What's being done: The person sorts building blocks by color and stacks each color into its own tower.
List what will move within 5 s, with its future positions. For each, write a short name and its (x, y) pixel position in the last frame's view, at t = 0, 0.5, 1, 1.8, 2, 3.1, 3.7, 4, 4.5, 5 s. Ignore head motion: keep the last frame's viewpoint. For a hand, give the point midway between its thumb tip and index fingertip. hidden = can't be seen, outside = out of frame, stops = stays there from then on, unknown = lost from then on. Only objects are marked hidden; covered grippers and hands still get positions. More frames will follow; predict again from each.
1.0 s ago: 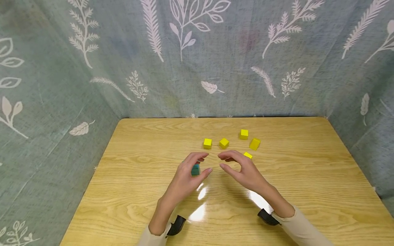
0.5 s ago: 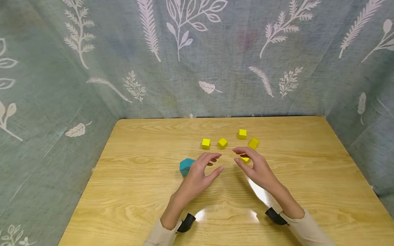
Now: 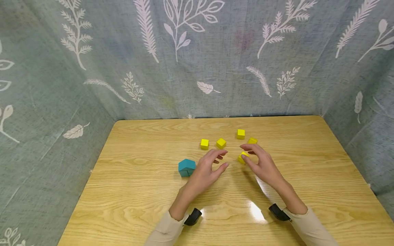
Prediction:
yellow cube: (243, 159) (243, 159) (243, 158) (240, 159) (240, 162) (232, 174) stops
left hand: (224, 159) (232, 154) (235, 154) (236, 159) (235, 161) (229, 176) stops
right hand: (237, 153) (242, 151) (243, 155) (239, 158) (238, 161) (228, 175) (227, 177) (227, 176) (227, 165) (224, 149)

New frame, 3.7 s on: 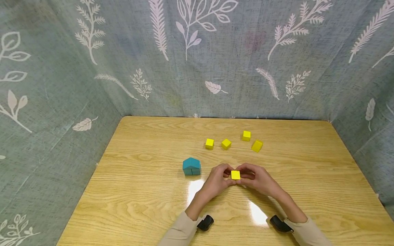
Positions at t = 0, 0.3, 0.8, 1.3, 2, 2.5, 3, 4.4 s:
yellow cube: (226, 144) (226, 144) (226, 144) (226, 144) (226, 143) (230, 147) (236, 153) (246, 174)
right hand: (232, 177) (232, 177) (233, 166) (230, 149) (221, 142) (225, 147) (231, 153) (238, 176)

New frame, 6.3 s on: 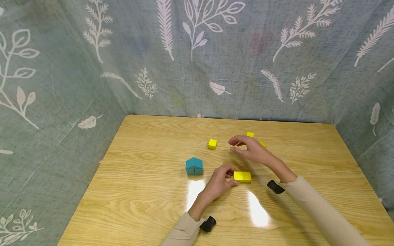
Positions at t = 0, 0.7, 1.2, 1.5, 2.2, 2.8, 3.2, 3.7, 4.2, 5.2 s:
yellow cube: (212, 144) (212, 144) (212, 144) (213, 145) (218, 148) (227, 149) (236, 152) (242, 161) (242, 172) (240, 173)
right hand: (226, 147) (212, 141) (208, 144) (208, 145) (211, 148) (223, 149) (232, 153) (238, 163) (238, 174) (235, 176)

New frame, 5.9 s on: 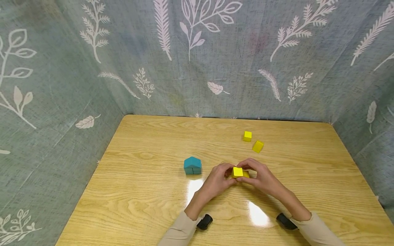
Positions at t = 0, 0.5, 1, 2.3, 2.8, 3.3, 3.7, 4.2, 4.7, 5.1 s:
yellow cube: (247, 136) (247, 136) (247, 136) (247, 138) (247, 141) (249, 148) (252, 158) (252, 169) (248, 173) (247, 173)
right hand: (233, 175) (238, 164) (242, 145) (242, 138) (242, 141) (244, 149) (247, 160) (246, 172) (242, 176) (241, 176)

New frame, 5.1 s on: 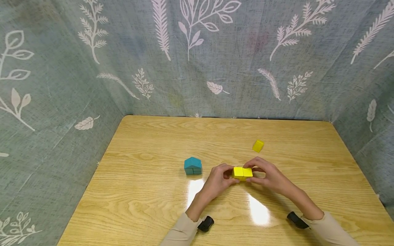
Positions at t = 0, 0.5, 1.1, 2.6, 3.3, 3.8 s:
yellow triangular roof block: (258, 146) (258, 146) (258, 146) (259, 148) (261, 160) (250, 168)
right hand: (241, 176) (245, 167) (253, 149) (256, 149) (259, 161) (249, 169)

